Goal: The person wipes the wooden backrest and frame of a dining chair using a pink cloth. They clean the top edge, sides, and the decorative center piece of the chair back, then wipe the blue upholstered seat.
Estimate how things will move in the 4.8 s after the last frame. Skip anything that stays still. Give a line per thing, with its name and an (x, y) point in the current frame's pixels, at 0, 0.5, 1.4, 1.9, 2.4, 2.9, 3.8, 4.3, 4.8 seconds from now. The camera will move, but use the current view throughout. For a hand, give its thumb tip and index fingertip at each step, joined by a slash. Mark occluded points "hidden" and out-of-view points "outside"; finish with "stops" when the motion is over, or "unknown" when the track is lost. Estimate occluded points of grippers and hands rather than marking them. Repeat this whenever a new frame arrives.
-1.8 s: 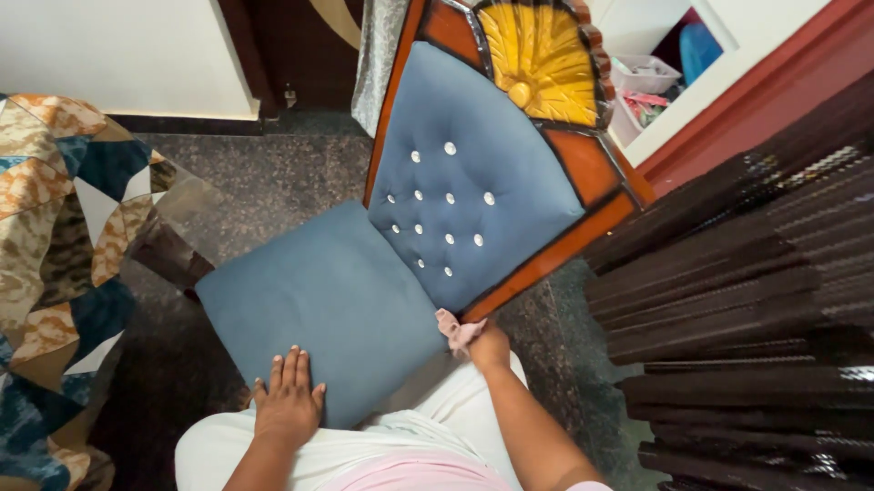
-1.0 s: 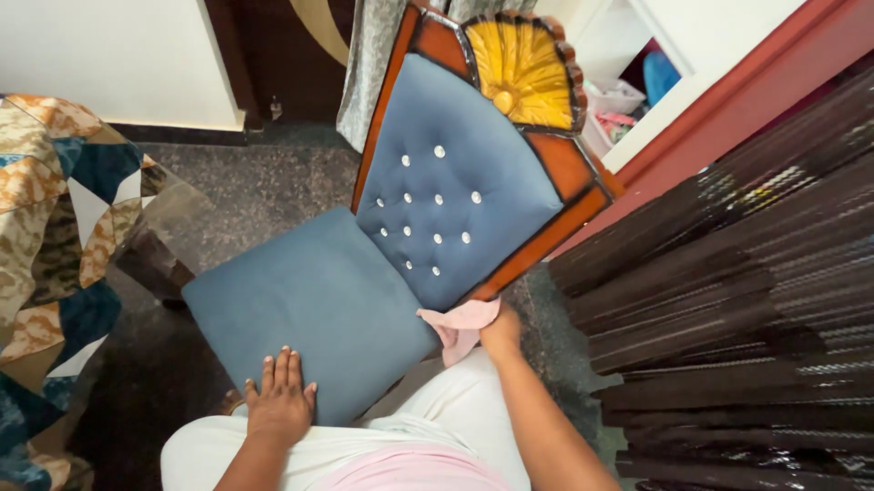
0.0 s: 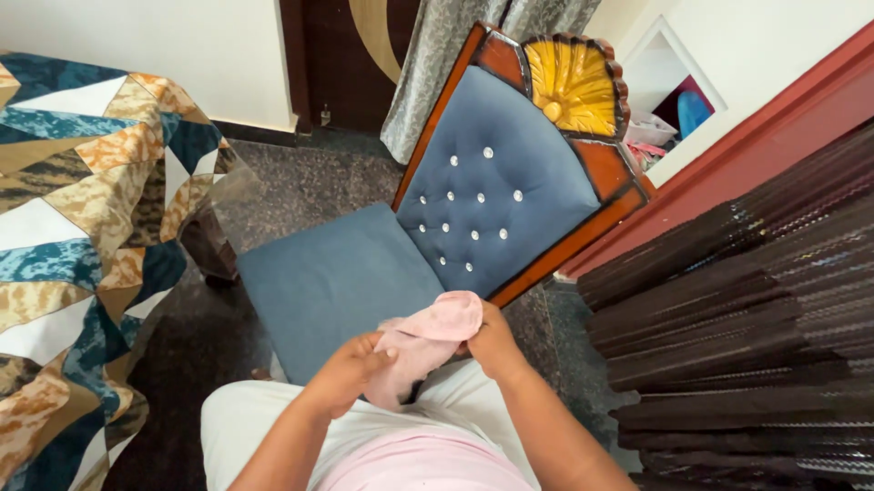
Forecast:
pink cloth: (423, 341) (388, 396) (482, 127) (490, 111) (493, 126) (500, 115) (503, 116) (511, 149) (510, 127)
left hand: (389, 343)/(404, 341) (435, 413)/(439, 401) (512, 151)/(512, 137) (528, 129)/(520, 130) (526, 139)/(511, 152) (542, 116)/(533, 130) (542, 110)/(538, 123) (549, 141)/(546, 153) (542, 114)/(542, 126)
right hand: (455, 310)/(442, 300) (474, 295)/(477, 271) (608, 145)/(610, 154) (603, 146)/(612, 164) (596, 150)/(616, 167) stops

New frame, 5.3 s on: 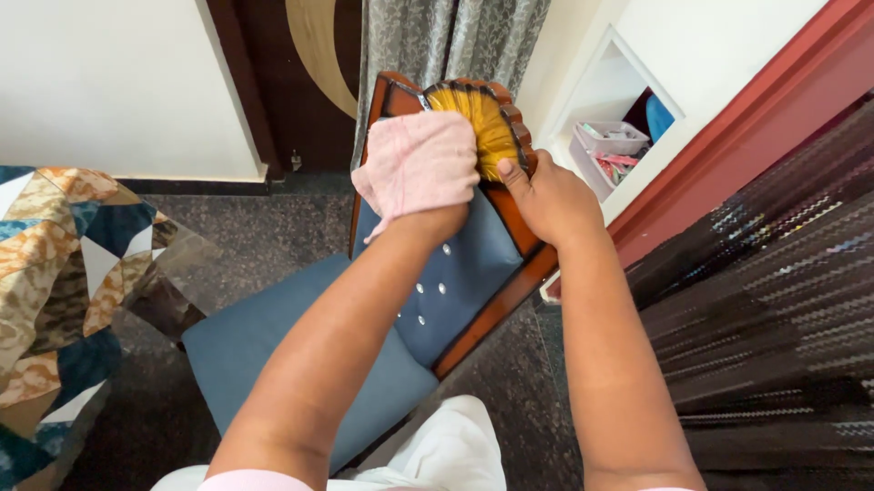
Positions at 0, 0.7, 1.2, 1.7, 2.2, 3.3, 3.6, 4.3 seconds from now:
pink cloth: (418, 164) (418, 174) (427, 123) (430, 153) (445, 149) (437, 173) (444, 174) (434, 189)
left hand: (461, 155)/(468, 151) (453, 161)/(452, 169) (462, 112)/(462, 107) (473, 150)/(475, 134) (508, 150)/(510, 126) (490, 179)/(498, 171) (491, 185)/(502, 172) (476, 194)/(486, 181)
right hand: (501, 160)/(539, 165) (501, 159)/(539, 165) (501, 158)/(535, 169) (500, 160)/(536, 171) (500, 161)/(532, 174) (506, 154)/(524, 167) (521, 148)/(521, 150) (531, 141)/(528, 146)

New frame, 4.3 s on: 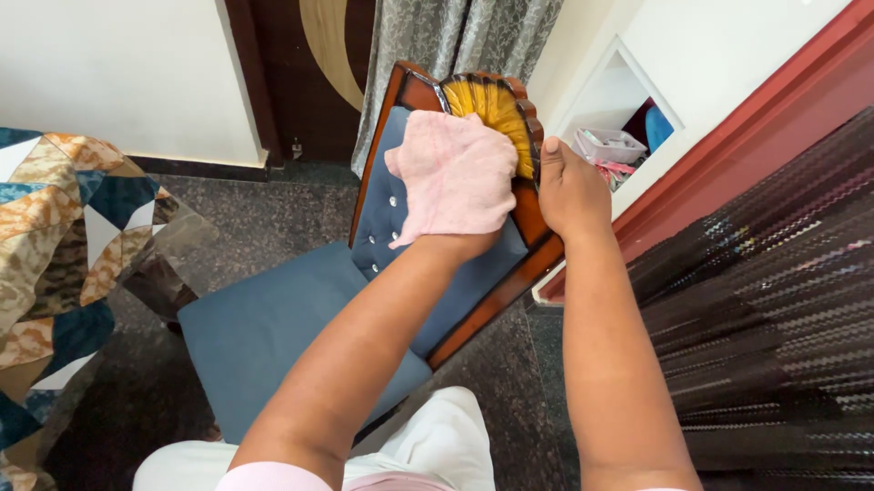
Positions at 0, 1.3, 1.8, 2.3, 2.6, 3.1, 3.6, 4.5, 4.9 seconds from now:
pink cloth: (455, 177) (462, 184) (467, 180) (470, 190) (467, 188) (479, 202) (471, 196) (458, 179) (454, 199)
left hand: (495, 185)/(505, 173) (500, 198)/(513, 173) (510, 209)/(517, 187) (511, 213)/(521, 193) (510, 209)/(520, 191) (521, 223)/(534, 206) (505, 211)/(514, 195) (494, 184)/(509, 178) (491, 201)/(498, 194)

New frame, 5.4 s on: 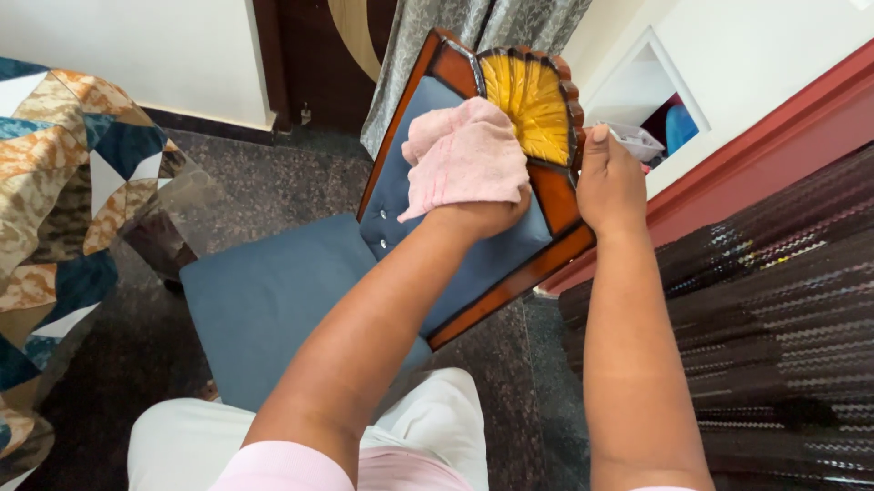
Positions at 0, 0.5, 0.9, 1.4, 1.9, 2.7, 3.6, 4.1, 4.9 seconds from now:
pink cloth: (464, 157) (462, 134) (451, 131) (460, 130) (462, 141) (458, 135) (469, 171) (500, 240) (509, 201)
left hand: (515, 171)/(513, 164) (512, 148)/(503, 141) (508, 160)/(496, 147) (485, 169)/(492, 151) (496, 184)/(498, 155) (517, 166)/(509, 123) (543, 228)/(524, 160) (565, 319)/(555, 238) (575, 270)/(547, 237)
right hand: (599, 124)/(580, 135) (598, 127)/(582, 139) (597, 129)/(582, 138) (596, 130)/(583, 141) (595, 131)/(585, 144) (594, 133)/(585, 147) (594, 131)/(585, 143) (592, 134)/(585, 142) (633, 128)/(581, 137)

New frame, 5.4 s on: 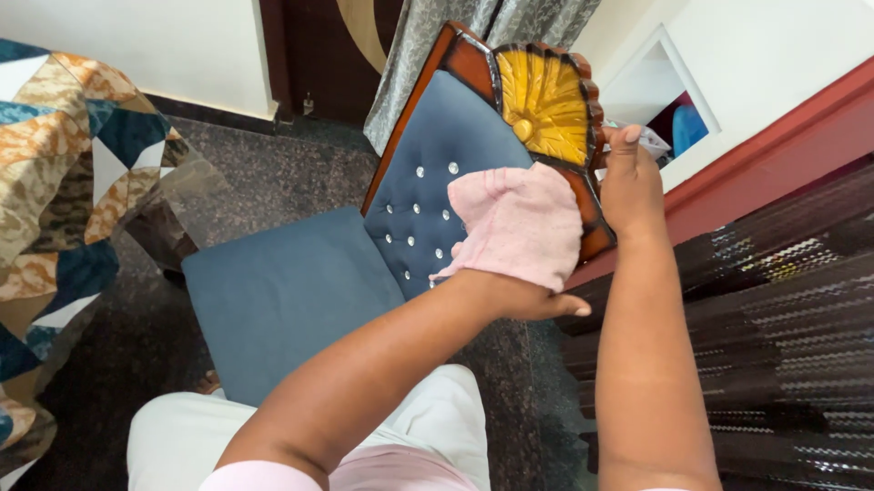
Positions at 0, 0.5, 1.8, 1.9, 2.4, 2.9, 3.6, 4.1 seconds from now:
pink cloth: (516, 228) (476, 137) (459, 52) (457, 52) (462, 63) (471, 122) (526, 221) (525, 206)
left hand: (584, 315)/(540, 265) (561, 141)/(531, 153) (519, 105)/(493, 94) (521, 108)/(495, 99) (515, 129)/(483, 86) (537, 212)/(499, 178) (588, 311)/(571, 252) (592, 280)/(585, 205)
right hand: (632, 124)/(600, 129) (635, 130)/(594, 132) (615, 143)/(606, 125) (615, 144)/(604, 130) (603, 141)/(606, 131) (609, 140)/(601, 138) (636, 143)/(600, 141) (654, 137)/(607, 136)

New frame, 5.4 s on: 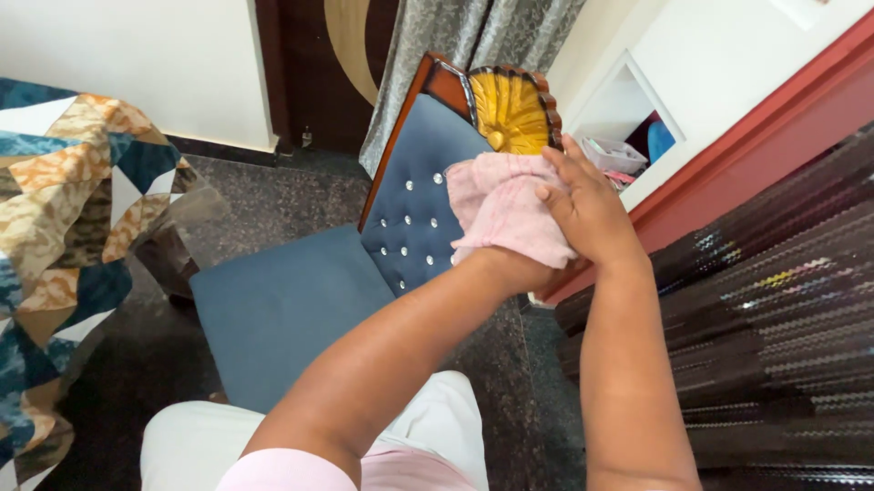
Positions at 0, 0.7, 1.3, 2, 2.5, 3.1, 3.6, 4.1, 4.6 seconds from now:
pink cloth: (508, 209) (413, 366) (379, 268) (417, 129) (389, 162) (368, 198) (353, 226) (374, 272) (407, 353)
left hand: (575, 238)/(583, 217) (450, 382)/(454, 372) (421, 304)/(415, 244) (475, 138)/(455, 117) (426, 140)/(405, 129) (402, 189)/(389, 188) (376, 217)/(365, 220) (387, 260)/(379, 258) (430, 356)/(421, 358)
right hand: (541, 187)/(552, 151) (441, 341)/(456, 340) (546, 142)/(569, 125) (551, 148)/(567, 134) (549, 150)/(571, 143) (541, 151)/(566, 139) (541, 152)/(564, 131) (528, 143)/(555, 127) (536, 126)/(559, 124)

